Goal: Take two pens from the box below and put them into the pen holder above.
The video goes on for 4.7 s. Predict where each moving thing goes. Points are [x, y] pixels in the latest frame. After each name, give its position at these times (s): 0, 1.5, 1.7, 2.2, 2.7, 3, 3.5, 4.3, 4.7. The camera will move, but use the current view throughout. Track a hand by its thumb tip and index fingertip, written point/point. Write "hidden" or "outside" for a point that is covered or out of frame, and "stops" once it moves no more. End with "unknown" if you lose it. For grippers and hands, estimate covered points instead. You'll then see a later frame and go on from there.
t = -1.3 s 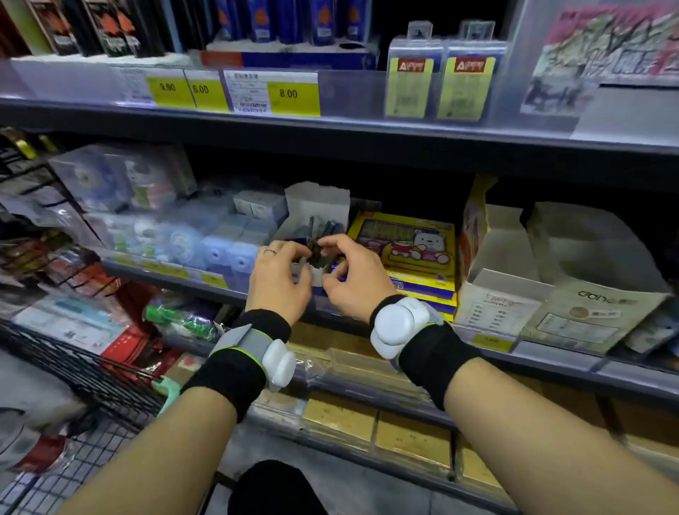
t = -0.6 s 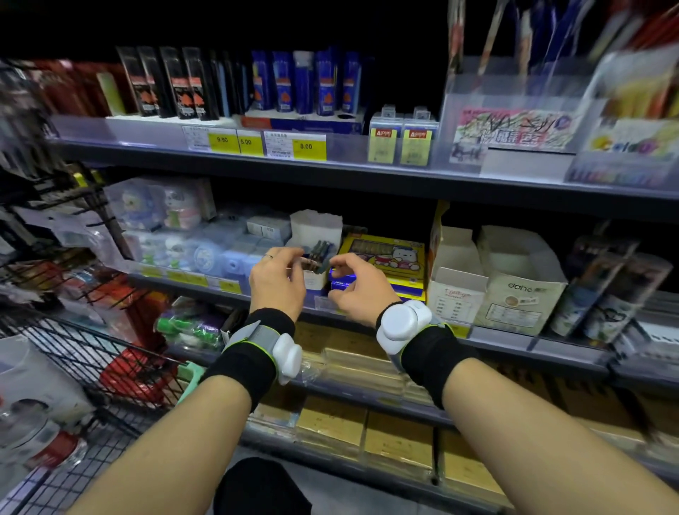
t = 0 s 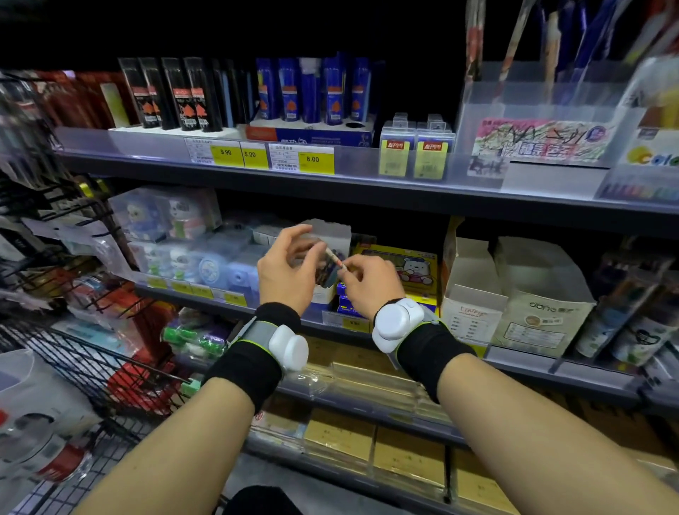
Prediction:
teal-grey patterned pen: hidden [339, 270] [356, 252] [434, 198] [514, 42] outside [487, 23] [472, 64] [463, 76]
cream patterned pen: [336, 260] [369, 285] [394, 275] [520, 214] [611, 72] [602, 22] [539, 27] [557, 30] [554, 49]
left hand: [318, 244]/[313, 230] [328, 292]/[332, 285] [345, 295]/[350, 288] [432, 206]/[462, 189] [532, 40]/[530, 61] outside [490, 32]/[495, 20] [471, 79]/[468, 85] [446, 89]/[449, 91]
right hand: [340, 267]/[337, 268] [365, 277]/[355, 284] [385, 268]/[376, 275] [513, 198]/[503, 196] [620, 67]/[611, 64] [617, 18]/[600, 12] [535, 38]/[537, 28] [493, 91]/[493, 108] [467, 88]/[468, 87]

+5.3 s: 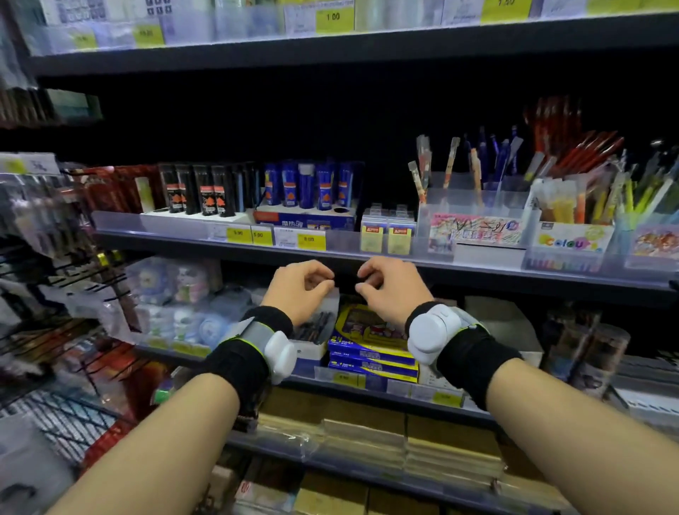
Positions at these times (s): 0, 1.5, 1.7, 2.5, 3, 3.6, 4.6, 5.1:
white click pen: hidden hidden hidden [279, 322] [271, 318] [275, 305] [395, 269] [426, 219]
blue gel pen: hidden hidden hidden hidden [297, 323] [300, 328] [452, 257] [488, 213]
left hand: [331, 283]/[333, 282] [281, 330]/[272, 331] [280, 332]/[274, 333] [267, 322]/[271, 317] [255, 312]/[255, 309] [253, 295]/[253, 291] [393, 252]/[395, 236] [428, 204]/[429, 185]
right hand: [356, 285]/[356, 278] [313, 325]/[316, 328] [315, 325]/[312, 320] [303, 329]/[296, 328] [294, 331]/[293, 321] [303, 316]/[304, 317] [467, 234]/[456, 231] [508, 191]/[505, 186]

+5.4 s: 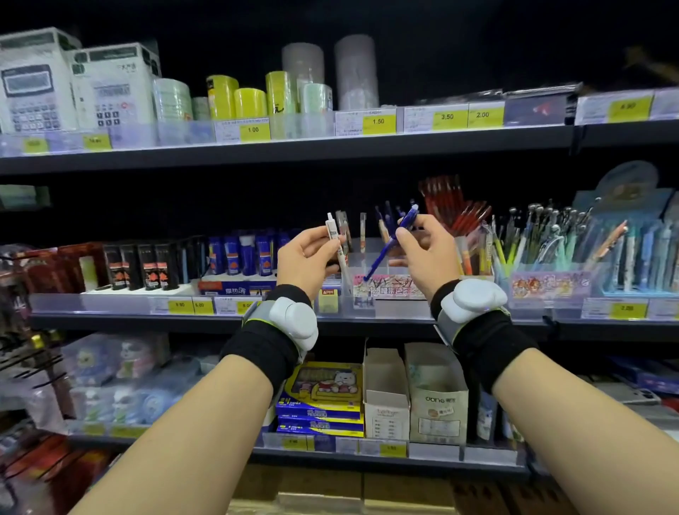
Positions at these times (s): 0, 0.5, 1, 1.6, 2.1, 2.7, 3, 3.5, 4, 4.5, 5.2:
white click pen: [338, 247] [350, 238] [350, 248] stops
blue gel pen: [390, 244] [390, 238] [379, 240] [371, 245] [392, 249] stops
left hand: [337, 242]/[336, 229] [348, 234]/[351, 224] [352, 248]/[348, 244] [349, 248]/[348, 255] [345, 269]/[346, 267] [255, 386]/[258, 382] [237, 411]/[240, 405] [231, 407]/[237, 397] [229, 415]/[240, 408] [224, 426]/[241, 402] [225, 429]/[242, 394]
right hand: [403, 231]/[398, 226] [392, 232]/[388, 229] [377, 242]/[382, 239] [374, 252]/[375, 256] [352, 271]/[357, 269] [301, 382]/[301, 378] [289, 402]/[286, 395] [277, 393]/[272, 384] [270, 395]/[261, 392] [268, 397]/[259, 394] [279, 381]/[280, 380]

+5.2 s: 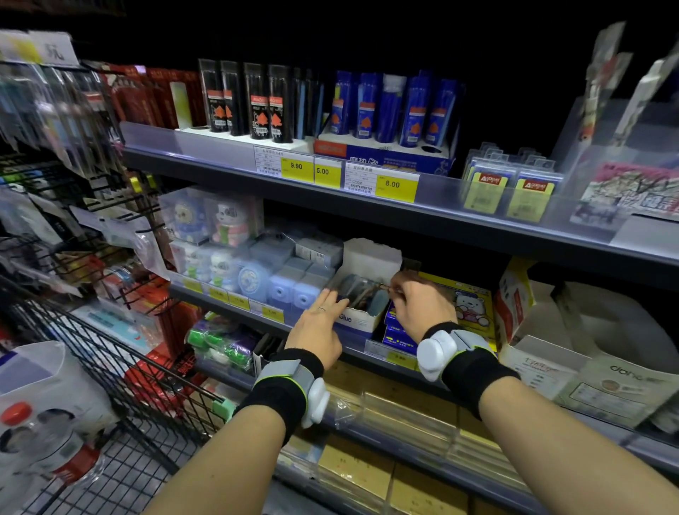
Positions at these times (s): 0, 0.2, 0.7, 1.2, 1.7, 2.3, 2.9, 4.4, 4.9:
patterned pen with clear cap: [390, 289] [403, 294] [416, 304] [423, 305] [428, 297] [512, 272] outside outside outside
translucent white pen: hidden hidden hidden hidden [373, 279] [434, 295] [596, 278] outside outside
left hand: [327, 328]/[346, 294] [341, 316]/[346, 304] [353, 304]/[345, 293] [357, 302]/[347, 290] [346, 294]/[357, 287] [427, 310]/[430, 296] [589, 308]/[621, 280] outside outside
right hand: [396, 291]/[396, 291] [414, 300]/[417, 308] [431, 309]/[430, 311] [436, 314]/[434, 318] [441, 312]/[438, 315] [529, 306]/[528, 309] outside outside outside

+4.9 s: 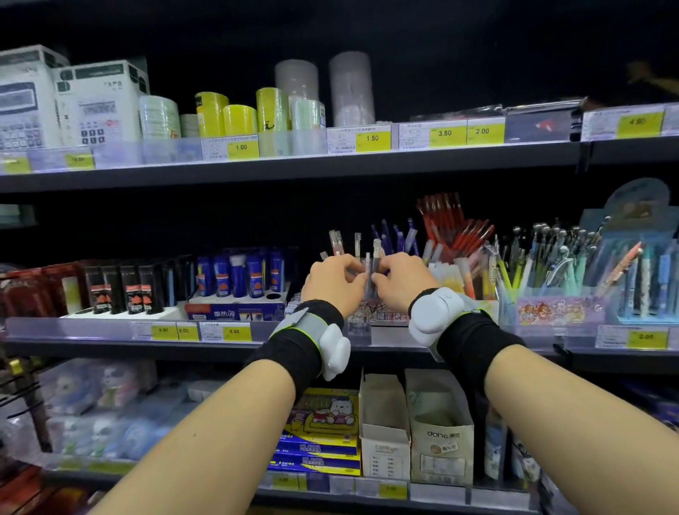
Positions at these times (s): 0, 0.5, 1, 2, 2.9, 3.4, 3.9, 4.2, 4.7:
blue gel pen: hidden hidden hidden hidden hidden [242, 423] [242, 423] [242, 423] [259, 407]
grey-blue patterned pen: hidden hidden hidden hidden hidden hidden [259, 402] [267, 384] [292, 414]
left hand: [366, 272]/[366, 272] [360, 275]/[359, 279] [349, 285]/[351, 286] [215, 445]/[225, 443] [214, 451]/[231, 446] [212, 451]/[230, 447] [216, 447]/[231, 444] [231, 432]/[236, 432] [259, 429]/[256, 423]
right hand: [376, 273]/[382, 285] [371, 277]/[376, 282] [355, 296]/[364, 302] [283, 437]/[276, 429] [254, 436]/[243, 438] [247, 446]/[243, 449] [249, 409]/[247, 403] [261, 392]/[258, 387] [294, 391]/[290, 385]

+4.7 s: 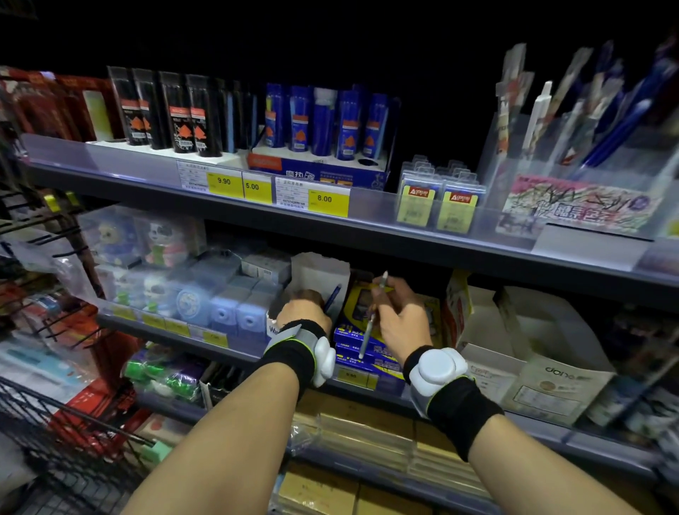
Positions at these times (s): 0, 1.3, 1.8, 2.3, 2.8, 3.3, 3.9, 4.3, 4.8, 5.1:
blue gel pen: [331, 298] [442, 335] [610, 258] [663, 104] [631, 105] [639, 71] [622, 82] [598, 104] [586, 117] [565, 123]
grey-blue patterned pen: [373, 315] [523, 339] [659, 291] outside outside outside outside [659, 106] [650, 131] outside
left hand: [323, 320]/[319, 313] [417, 300]/[439, 294] [557, 249]/[573, 211] [617, 134]/[620, 141] [608, 123]/[607, 107] [614, 98]/[619, 73] [607, 104]/[602, 90] [584, 142]/[579, 123] [587, 143]/[570, 145] [569, 140]/[552, 130]
right hand: [378, 290]/[374, 282] [514, 289]/[495, 292] outside/[644, 218] outside outside outside [665, 132]/[665, 135] [643, 146]/[633, 175] [631, 157]/[629, 185] [648, 152]/[674, 146]

